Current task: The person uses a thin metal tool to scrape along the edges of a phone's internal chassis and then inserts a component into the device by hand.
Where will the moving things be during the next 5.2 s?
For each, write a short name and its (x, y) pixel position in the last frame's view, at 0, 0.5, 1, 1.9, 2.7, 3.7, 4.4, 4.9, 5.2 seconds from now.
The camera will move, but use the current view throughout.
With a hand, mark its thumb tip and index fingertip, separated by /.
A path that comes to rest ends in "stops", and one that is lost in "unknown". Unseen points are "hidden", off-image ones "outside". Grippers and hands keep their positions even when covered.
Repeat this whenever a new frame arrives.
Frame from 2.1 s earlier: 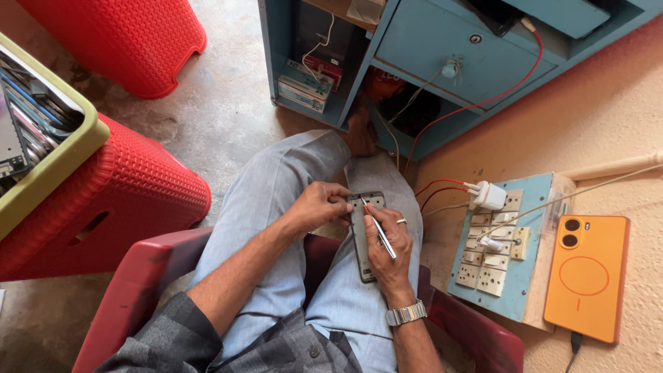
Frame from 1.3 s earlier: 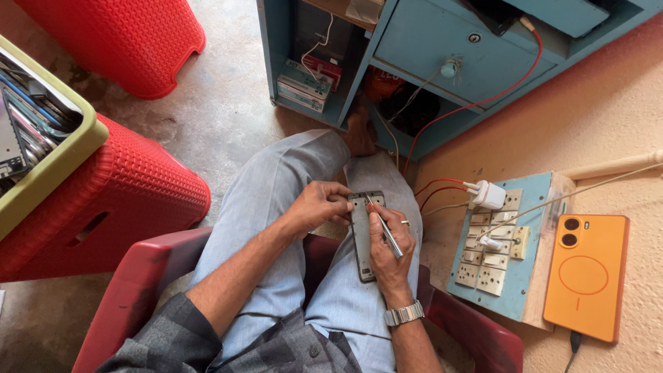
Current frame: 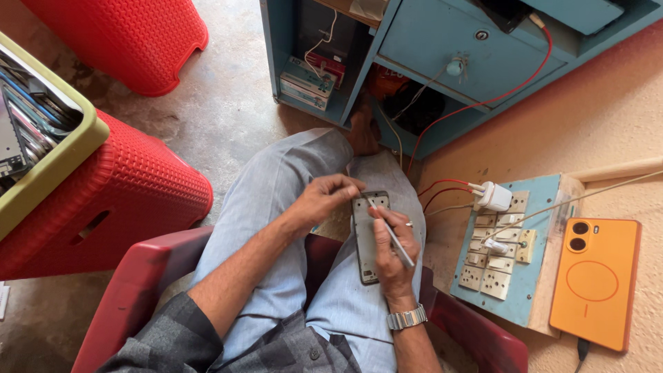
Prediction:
grey phone chassis: (373, 237) (373, 238) (373, 236) (386, 256) stops
thin metal tool: (392, 234) (395, 230) (395, 229) (410, 249) (400, 245) stops
left hand: (354, 190)/(359, 193) (364, 218)/(365, 211) (362, 217)/(362, 211) (380, 231)/(379, 229) (380, 228)/(378, 226) (379, 227)/(376, 223) stops
right hand: (377, 222)/(375, 210) (382, 218)/(384, 206) (381, 217)/(382, 206) (397, 233)/(401, 223) (387, 228)/(391, 216) stops

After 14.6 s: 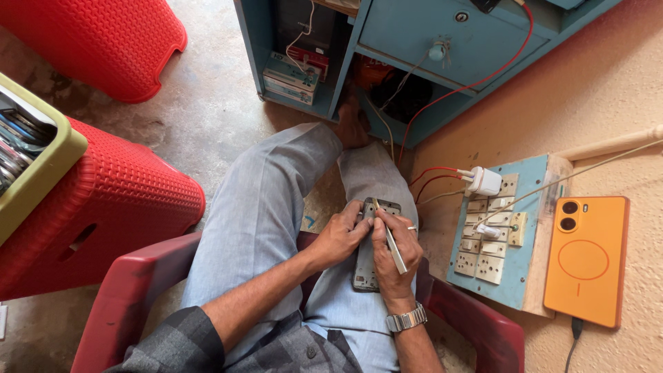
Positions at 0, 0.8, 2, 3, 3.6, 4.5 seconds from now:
left hand: (369, 219)/(366, 212) (370, 218)/(366, 212) (367, 196)/(361, 193) (346, 192)/(348, 188) (367, 216)/(363, 221) (366, 218)/(365, 220)

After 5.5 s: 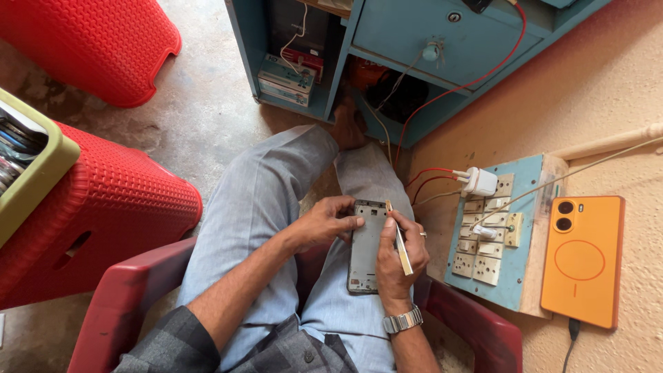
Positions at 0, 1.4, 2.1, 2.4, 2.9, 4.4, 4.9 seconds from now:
thin metal tool: (399, 239) (399, 240) (389, 243) (385, 244) stops
left hand: (363, 220)/(363, 221) (357, 222)/(360, 212) (347, 235)/(360, 215) stops
right hand: (391, 220)/(394, 213) (391, 221)/(392, 213) (374, 226)/(376, 216) (369, 228)/(372, 217) stops

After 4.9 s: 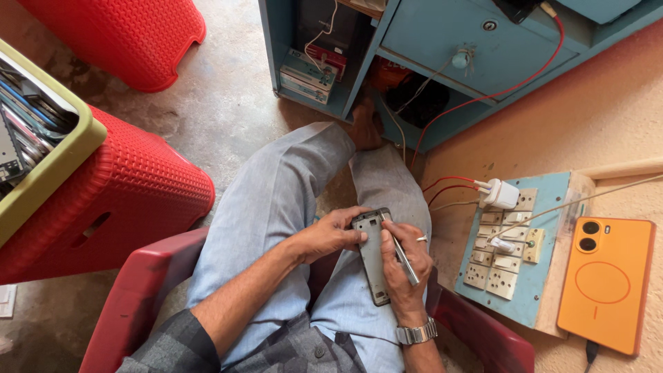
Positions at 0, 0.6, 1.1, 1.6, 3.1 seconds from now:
left hand: (366, 236)/(378, 216) (366, 235)/(378, 215) (367, 235)/(371, 203) stops

